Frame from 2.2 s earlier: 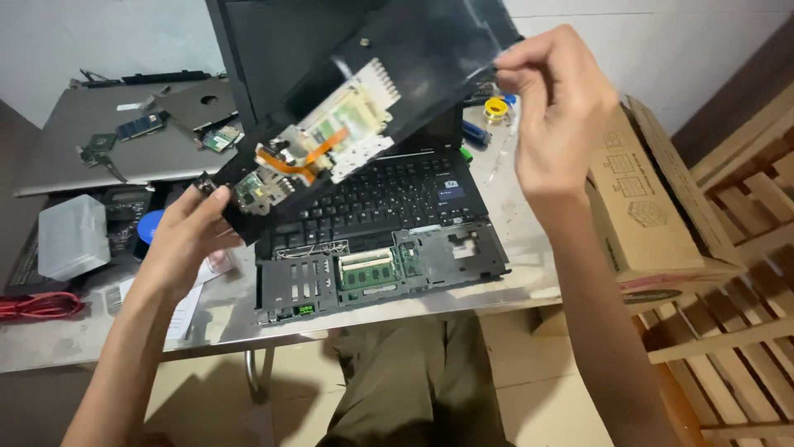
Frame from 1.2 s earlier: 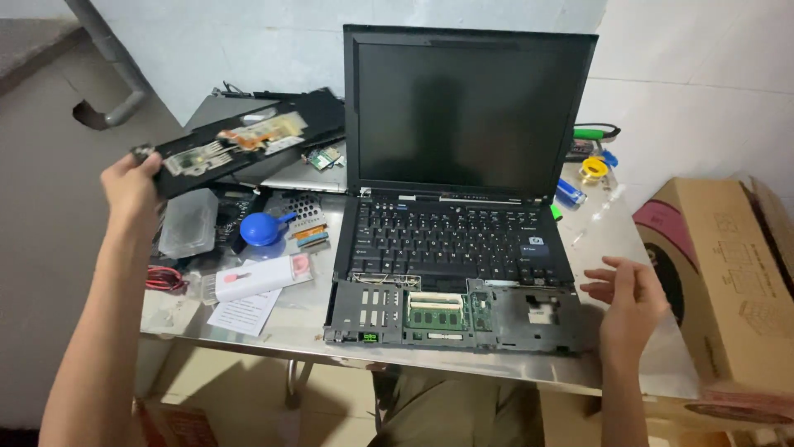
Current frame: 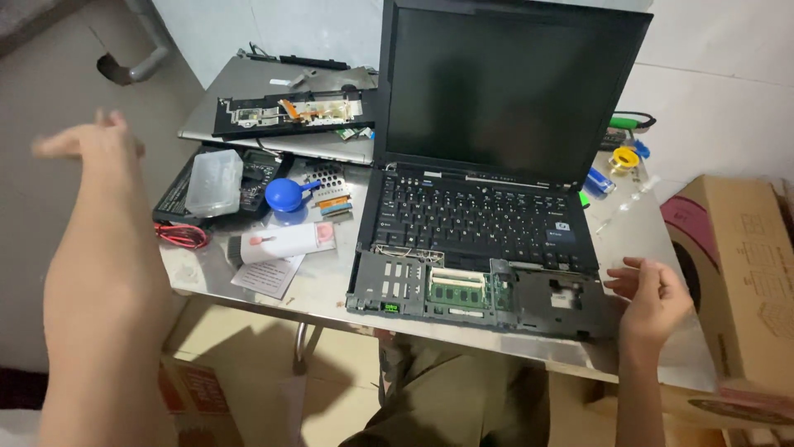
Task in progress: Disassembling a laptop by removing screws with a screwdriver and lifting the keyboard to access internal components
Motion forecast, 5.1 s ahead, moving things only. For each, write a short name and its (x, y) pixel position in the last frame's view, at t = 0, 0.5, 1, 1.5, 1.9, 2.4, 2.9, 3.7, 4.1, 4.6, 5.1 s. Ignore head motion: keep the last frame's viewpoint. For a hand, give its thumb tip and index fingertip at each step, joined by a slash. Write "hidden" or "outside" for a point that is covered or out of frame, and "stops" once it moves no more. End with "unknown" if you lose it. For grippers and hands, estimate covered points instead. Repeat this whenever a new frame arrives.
black laptop: (481, 192) (481, 192) (481, 192) (481, 192) (481, 192) (481, 192) (475, 184) (486, 192) (481, 191) (492, 234) (491, 246)
blue-handled screwdriver: (597, 181) (597, 181) (597, 181) (597, 181) (597, 181) (597, 181) (597, 181) (597, 181) (597, 181) (597, 181) (587, 168)
left hand: (41, 143)/(86, 121) (239, 62)/outside (436, 107)/(490, 45) (483, 125)/(500, 108) (450, 158)/(451, 143) (422, 105)/(416, 68) (378, 31)/(390, 50) (284, 183)/(290, 179) (324, 163)/(328, 131) (373, 214)/(394, 175) (364, 227)/(386, 201)
right hand: (649, 265)/(624, 265) (575, 226)/(590, 191) (557, 164)/(535, 122) (484, 134)/(473, 130) (441, 154)/(442, 159) (507, 152)/(497, 105) (591, 108)/(622, 105) (652, 97)/(623, 104) (637, 101)/(627, 99) (646, 215)/(620, 207) (592, 165)/(592, 167)

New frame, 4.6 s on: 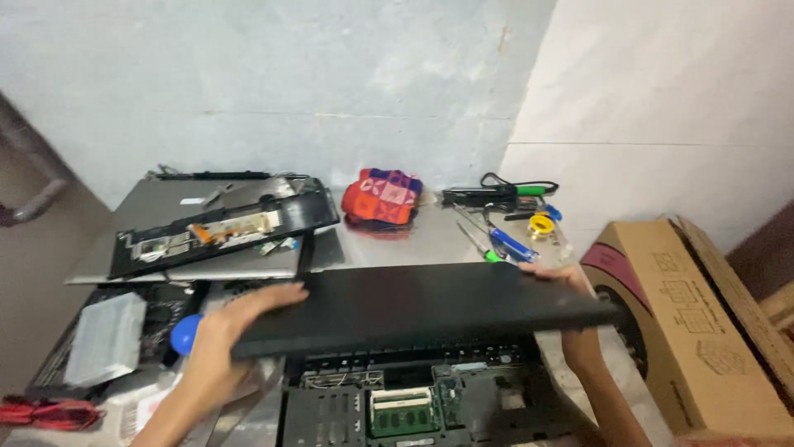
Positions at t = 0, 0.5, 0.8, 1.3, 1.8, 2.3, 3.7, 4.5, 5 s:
black laptop: (419, 335) (425, 343) (417, 345) (415, 341) (409, 329) (408, 308) (402, 284) (407, 293) (407, 293)
green-handled screwdriver: (489, 253) (489, 253) (489, 253) hidden hidden hidden hidden (592, 366) (508, 314)
blue-handled screwdriver: (506, 242) (504, 238) (506, 238) (508, 238) (511, 238) (526, 226) (563, 361) (583, 360) (597, 359)
left hand: (283, 345)/(303, 295) (279, 356)/(304, 318) (268, 346)/(301, 320) (276, 343)/(305, 318) (262, 310)/(292, 286) (281, 271)/(286, 267) (300, 198)/(270, 177) (539, 396)/(564, 363) (515, 318)/(510, 301)
right hand: (560, 290)/(538, 279) (507, 238)/(507, 238) (479, 244)/(484, 248) (492, 234)/(504, 229) (506, 224)/(522, 233) (522, 201)/(525, 219) (560, 338)/(572, 342) (585, 331)/(564, 306) (605, 375)/(617, 360)

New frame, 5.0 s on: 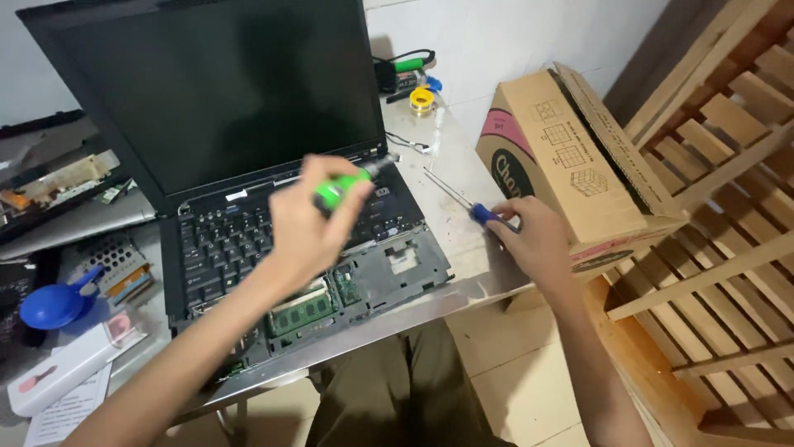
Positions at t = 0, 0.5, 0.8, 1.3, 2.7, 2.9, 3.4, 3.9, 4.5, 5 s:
green-handled screwdriver: (347, 185) (376, 176) (392, 166) (392, 165) (324, 205) (301, 245) (263, 301) (202, 313) outside (191, 322)
blue-handled screwdriver: (480, 214) (470, 206) (464, 199) (470, 207) stops
clear plastic screwdriver bit case: outside outside outside outside outside outside outside outside outside (255, 318)
small metal screwdriver bit: hidden hidden hidden hidden hidden hidden hidden hidden outside (64, 285)
left hand: (368, 190)/(359, 174) (388, 170)/(385, 177) (406, 163)/(397, 168) (407, 161)/(400, 166) (333, 200)/(331, 204) (318, 245)/(311, 236) (263, 307)/(272, 287) (205, 325)/(188, 331) outside (235, 385)/(191, 343)
right hand: (485, 224)/(493, 208) (471, 213)/(471, 198) (453, 203)/(453, 187) (422, 207)/(413, 208) (424, 213)/(415, 218) (411, 213)/(400, 207) (354, 230)/(356, 225) (286, 257)/(286, 250) (325, 265)/(316, 271) (270, 330)/(251, 280)

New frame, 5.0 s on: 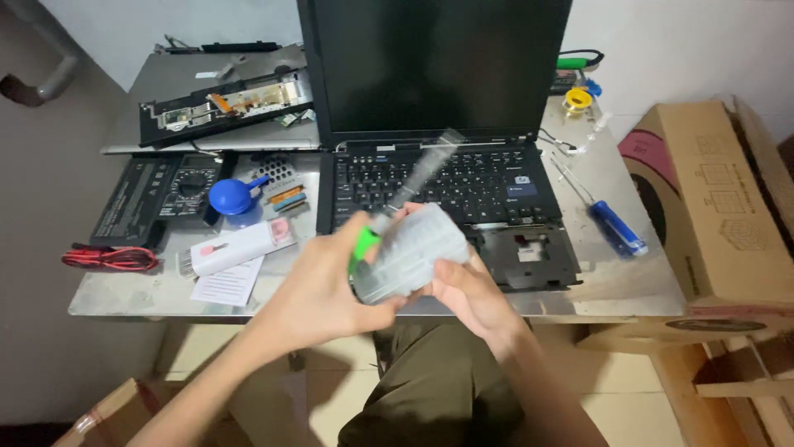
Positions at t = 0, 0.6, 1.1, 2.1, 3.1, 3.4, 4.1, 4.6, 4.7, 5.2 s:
green-handled screwdriver: (372, 236) (454, 270) (460, 276) (371, 145) (339, 208) (357, 214) (246, 224) (252, 240) (255, 242) (261, 247)
clear plastic screwdriver bit case: (412, 252) (456, 228) (453, 221) (396, 210) (385, 207) stops
small metal screwdriver bit: (279, 176) (565, 307) (565, 323) (431, 93) (439, 162) (443, 189) (450, 173) hidden hidden hidden
left hand: (392, 301)/(369, 253) (443, 247)/(439, 242) (447, 251)/(450, 244) (370, 164)/(373, 157) (329, 212)/(333, 214) (348, 218)/(350, 220) (237, 253)/(247, 253) (251, 272)/(264, 266) (254, 275)/(265, 269) (259, 276)/(263, 274)
right hand: (437, 264)/(410, 220) (455, 242)/(461, 218) (451, 232)/(453, 207) (425, 238)/(436, 204) (463, 172)/(457, 170) (450, 183)/(445, 185) (466, 162)/(464, 168) (410, 185)/(421, 197) stops

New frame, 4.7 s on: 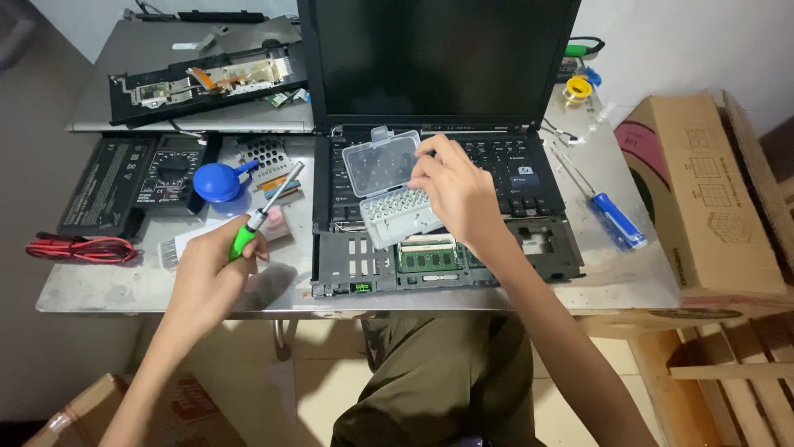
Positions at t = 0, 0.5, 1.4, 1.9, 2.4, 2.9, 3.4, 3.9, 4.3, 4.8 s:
green-handled screwdriver: (248, 231) (254, 236) (262, 244) (260, 247) (265, 250) (268, 253) (272, 255) (274, 261) (302, 268) (327, 266)
left hand: (247, 267)/(259, 260) (253, 267)/(258, 265) (269, 254)/(260, 267) (267, 246)/(258, 274) (273, 253)/(262, 279) (277, 254)/(265, 279) (280, 258)/(269, 282) (282, 263)/(270, 286) (313, 267)/(300, 290) (335, 264)/(327, 290)
right hand: (410, 174)/(423, 186) (412, 175)/(424, 190) (404, 191)/(403, 192) (389, 200)/(391, 201) (386, 200)/(379, 207) (389, 199)/(381, 202) (376, 197)/(378, 204) (381, 179)/(380, 187) (384, 203)/(375, 208) (418, 202)/(410, 203)

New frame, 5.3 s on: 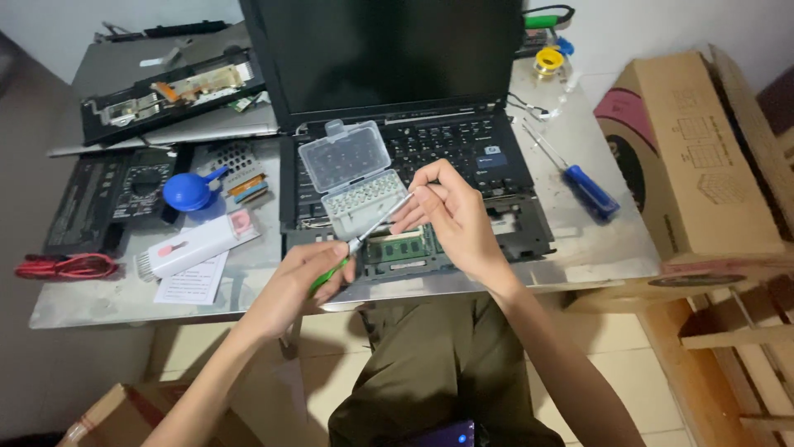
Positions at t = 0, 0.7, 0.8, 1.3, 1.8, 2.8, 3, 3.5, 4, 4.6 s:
green-handled screwdriver: (344, 258) (523, 129) (540, 125) (538, 121) (540, 118) (569, 125) (571, 128) (572, 133) (577, 120) (485, 110)
left hand: (343, 249)/(354, 275) (538, 135)/(534, 131) (558, 134)/(544, 132) (557, 121)/(541, 129) (558, 119)/(534, 125) (597, 97)/(625, 86) (593, 103)/(602, 97) (611, 103)/(609, 85) (613, 109)/(577, 85) (465, 69)/(455, 81)
right hand: (422, 188)/(413, 191) (574, 183)/(552, 173) (573, 184)/(554, 169) (553, 195)/(542, 165) (555, 193)/(543, 173) (551, 153)/(551, 154) (553, 153)/(547, 150) (570, 156)/(567, 162) (556, 148)/(556, 162) (544, 163)/(538, 155)

